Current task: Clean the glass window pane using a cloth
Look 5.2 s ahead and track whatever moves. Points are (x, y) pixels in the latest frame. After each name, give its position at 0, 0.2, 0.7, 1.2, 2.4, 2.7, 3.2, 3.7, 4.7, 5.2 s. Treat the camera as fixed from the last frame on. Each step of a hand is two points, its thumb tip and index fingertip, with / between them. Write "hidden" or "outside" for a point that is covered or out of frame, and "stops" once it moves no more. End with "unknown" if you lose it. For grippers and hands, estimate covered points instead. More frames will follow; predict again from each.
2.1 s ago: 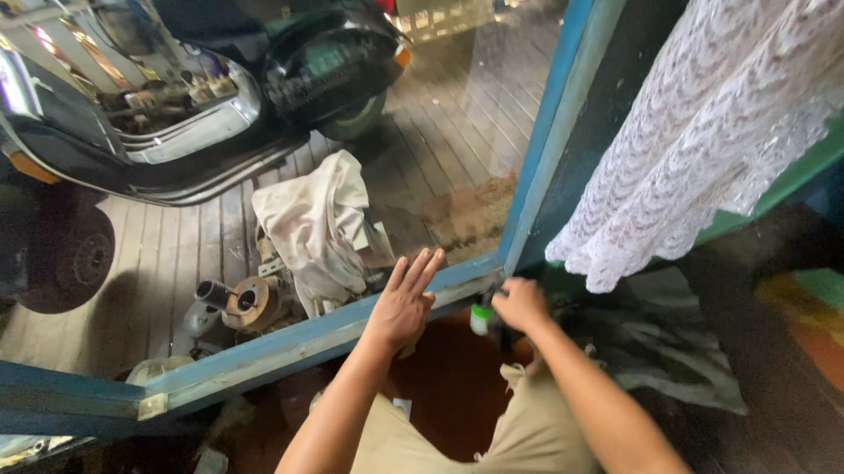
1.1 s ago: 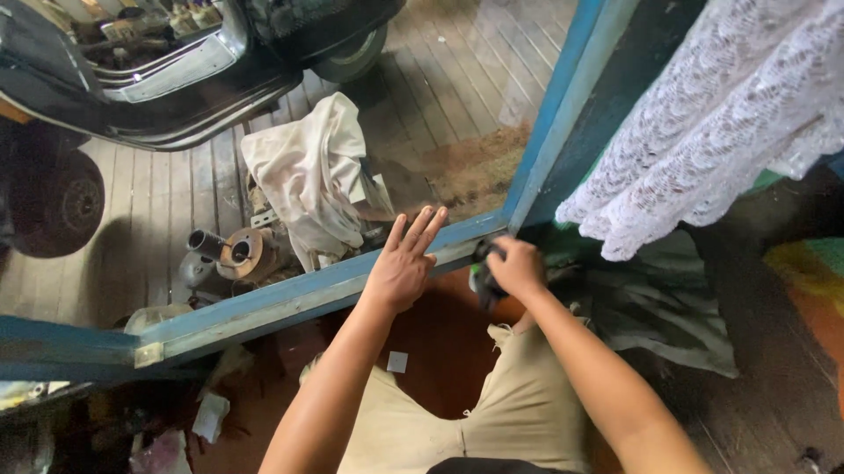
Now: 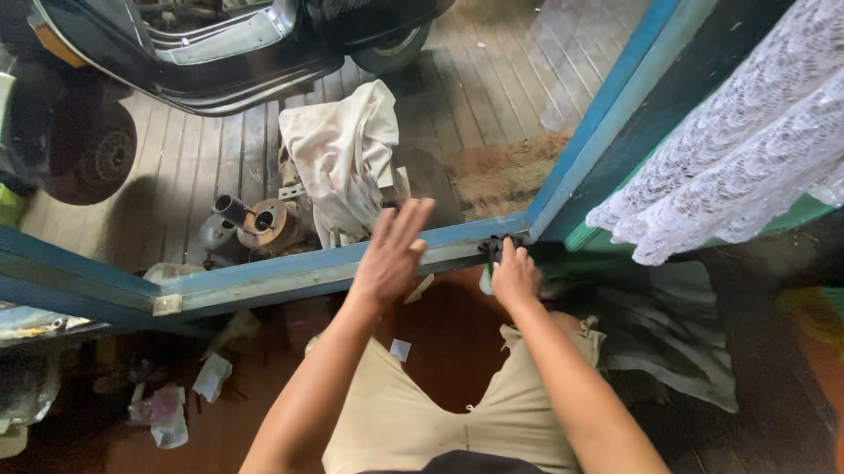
dark cleaning cloth: (498, 252) (509, 257) (510, 256) (484, 257) (498, 248) (512, 248) (512, 257) (487, 278) (426, 283) (348, 276)
left hand: (420, 250)/(411, 246) (397, 251)/(392, 247) (399, 255)/(395, 248) (398, 253)/(392, 255) (401, 267)/(392, 270) (401, 268)/(393, 273) (402, 269)/(394, 274) (402, 274)/(394, 278) (250, 354)/(245, 358) (220, 338)/(225, 328)
right hand: (498, 260)/(511, 237) (512, 247)/(520, 237) (509, 256)/(519, 241) (484, 260)/(496, 243) (494, 254)/(515, 231) (511, 247)/(522, 239) (517, 258)/(527, 236) (495, 266)/(498, 250) (440, 274)/(433, 256) (354, 288)/(351, 268)

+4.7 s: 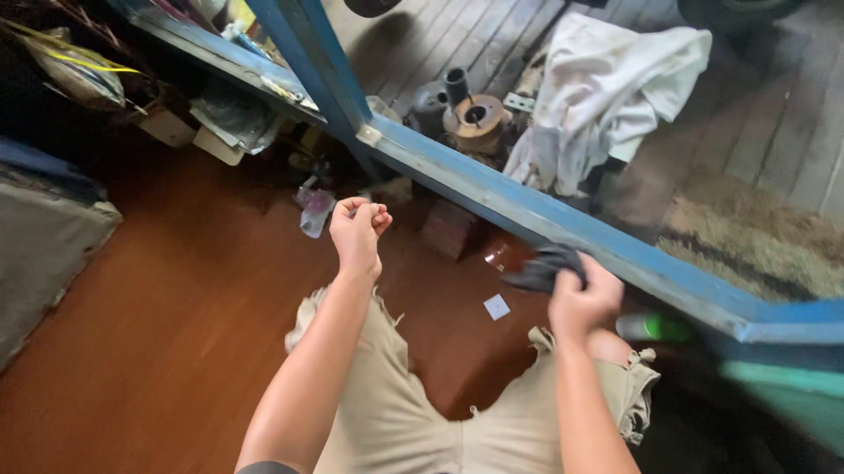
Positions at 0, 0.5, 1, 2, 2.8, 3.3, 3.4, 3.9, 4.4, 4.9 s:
dark cleaning cloth: (550, 269) (488, 206) (477, 206) (395, 145) (343, 130) (342, 139) (346, 152) (347, 135) (351, 145) (345, 139)
small pale square card: (369, 134) (369, 134) (335, 117) (265, 139) (250, 138) (262, 149) (267, 152) (272, 150) (273, 150) (282, 150)
left hand: (370, 204)/(365, 204) (355, 171)/(364, 166) (373, 136)/(372, 159) (314, 177)/(318, 192) (306, 168)/(311, 181) (313, 172)/(320, 184) (316, 172)/(321, 188) (319, 170)/(324, 186) (321, 169)/(326, 183) (326, 170)/(331, 186)
right hand: (570, 272)/(579, 252) (485, 219)/(497, 201) (468, 207)/(486, 197) (381, 155)/(392, 139) (350, 134)/(350, 121) (346, 148)/(351, 127) (348, 145)/(349, 130) (344, 148)/(350, 131) (356, 146)/(362, 132) (346, 147)/(352, 136)

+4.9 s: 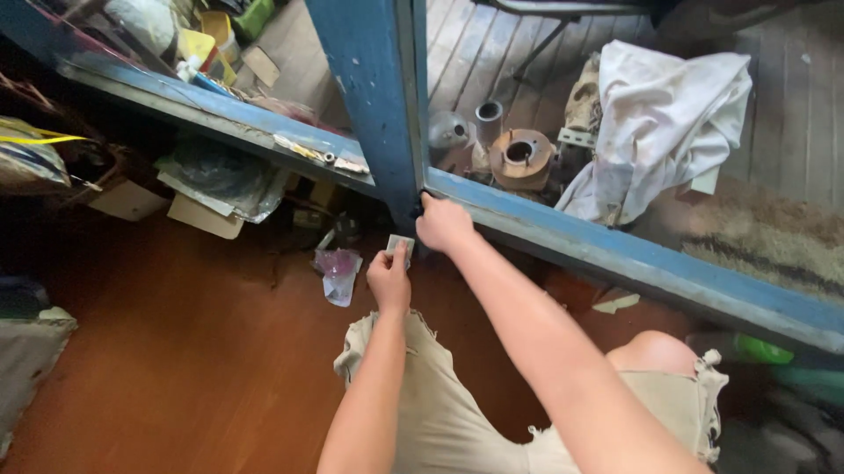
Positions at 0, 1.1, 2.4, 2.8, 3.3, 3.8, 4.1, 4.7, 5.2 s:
dark cleaning cloth: (421, 207) (541, 230) (682, 346) (681, 361) (705, 420) (760, 406) (737, 375) (765, 375) (749, 379)
small pale square card: (400, 248) (421, 252) (760, 336) (759, 371) (834, 408) outside outside outside outside
left hand: (401, 243)/(404, 259) (412, 250)/(409, 265) (651, 305)/(642, 326) (653, 335)/(639, 348) (692, 356)/(672, 365) (659, 304)/(673, 309) (596, 298)/(602, 294) (621, 292)/(625, 309) (644, 293)/(650, 314)
right hand: (426, 217)/(424, 202) (555, 243)/(562, 222) (713, 347)/(711, 324) (693, 343)/(695, 328) (720, 394)/(726, 381) (827, 387)/(807, 380) (783, 354)/(762, 358) (830, 357)/(795, 370) (804, 375)/(819, 375)

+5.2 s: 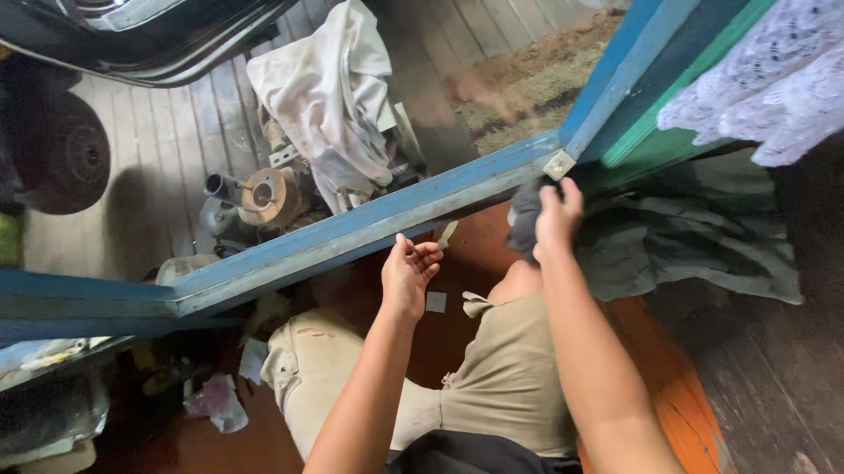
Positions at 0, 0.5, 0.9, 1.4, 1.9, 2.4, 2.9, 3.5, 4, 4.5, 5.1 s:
dark cleaning cloth: (527, 219) (520, 223) (473, 243) (406, 277) (398, 311) (385, 329) (324, 324) (400, 338) (418, 334) (394, 312) (405, 306)
tiny dark bit of debris: hidden hidden hidden hidden hidden (395, 282) (398, 304) (404, 295) (429, 264) (554, 157) (553, 160)
left hand: (397, 237)/(413, 247) (402, 240)/(414, 246) (381, 234)/(405, 234) (381, 255)/(391, 248) (378, 279)/(397, 259) (367, 295)/(385, 271) (382, 318)/(373, 301) (389, 297)/(394, 298) (399, 272)/(407, 278) (353, 266)/(370, 267) (365, 258)/(382, 260)
right hand: (547, 188)/(561, 175) (535, 182)/(550, 167) (489, 233)/(490, 210) (415, 301)/(406, 292) (387, 274)/(373, 259) (388, 291)/(387, 283) (394, 304)/(393, 296) (393, 305)/(394, 301) (419, 274)/(423, 268) (555, 158)/(561, 156) (544, 165)/(563, 155)

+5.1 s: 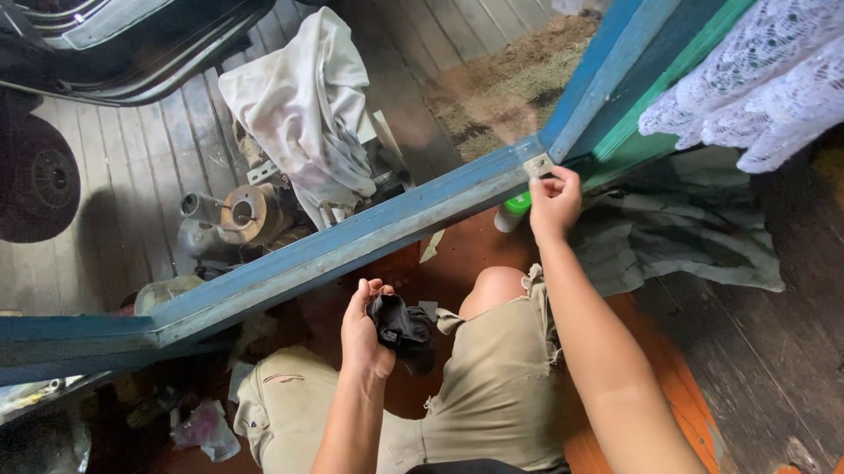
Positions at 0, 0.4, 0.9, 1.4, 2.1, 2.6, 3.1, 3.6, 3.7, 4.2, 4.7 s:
dark cleaning cloth: (402, 329) (407, 331) (388, 322) (323, 366) (350, 338) (274, 359) (370, 357) (324, 347) (315, 355) (304, 370) (337, 425)
left hand: (360, 282)/(378, 283) (366, 284)/(382, 286) (342, 311)/(329, 297) (279, 357)/(270, 347) (298, 364)/(301, 366) (152, 397)/(195, 362) (297, 427)/(325, 393) (181, 417)/(171, 406) (171, 421)/(141, 403) (163, 424)/(157, 428) (319, 413)/(316, 373)
right hand: (537, 178)/(555, 167) (527, 191)/(551, 181) (400, 325)/(401, 318) (346, 335)/(345, 336) (396, 230)/(382, 243) (355, 288)/(345, 296) (400, 228)/(385, 244) (421, 273)/(419, 244) (420, 277)/(431, 228) (427, 268)/(414, 253) (320, 394)/(313, 379)

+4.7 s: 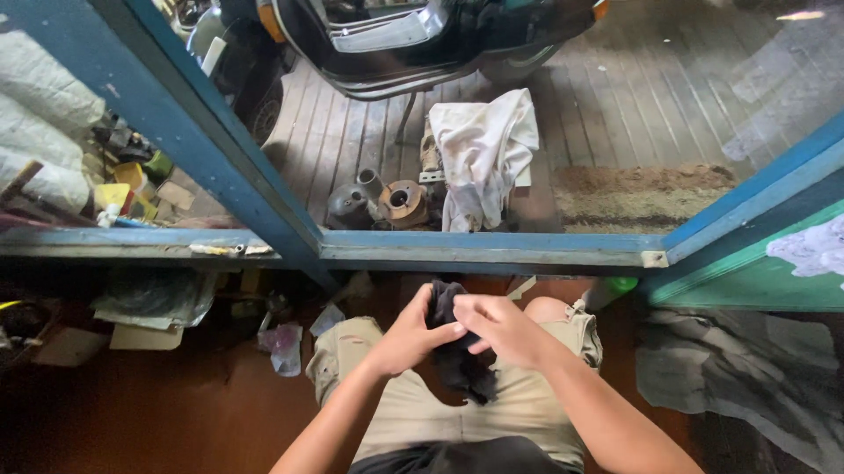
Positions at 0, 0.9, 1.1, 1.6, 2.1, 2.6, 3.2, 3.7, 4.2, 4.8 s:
dark cleaning cloth: (458, 340) (620, 118) (606, 67) (361, 63) (478, 115) (454, 95) (470, 102) (529, 95) (325, 100) (779, 128)
left hand: (456, 322)/(457, 297) (253, 152)/(177, 125) (240, 113)/(166, 79) (238, 130)/(175, 99) (237, 133)/(161, 101) (220, 133)/(159, 103) (224, 131)/(173, 105) (255, 133)/(178, 111) (224, 139)/(170, 118) (421, 110)/(403, 58)
right hand: (460, 310)/(448, 303) (566, 161)/(598, 130) (539, 111)/(551, 82) (344, 135)/(362, 125) (455, 165)/(456, 162) (407, 133)/(387, 108) (423, 135)/(428, 156) (468, 154)/(461, 128) (312, 149)/(305, 143) (685, 151)/(754, 109)

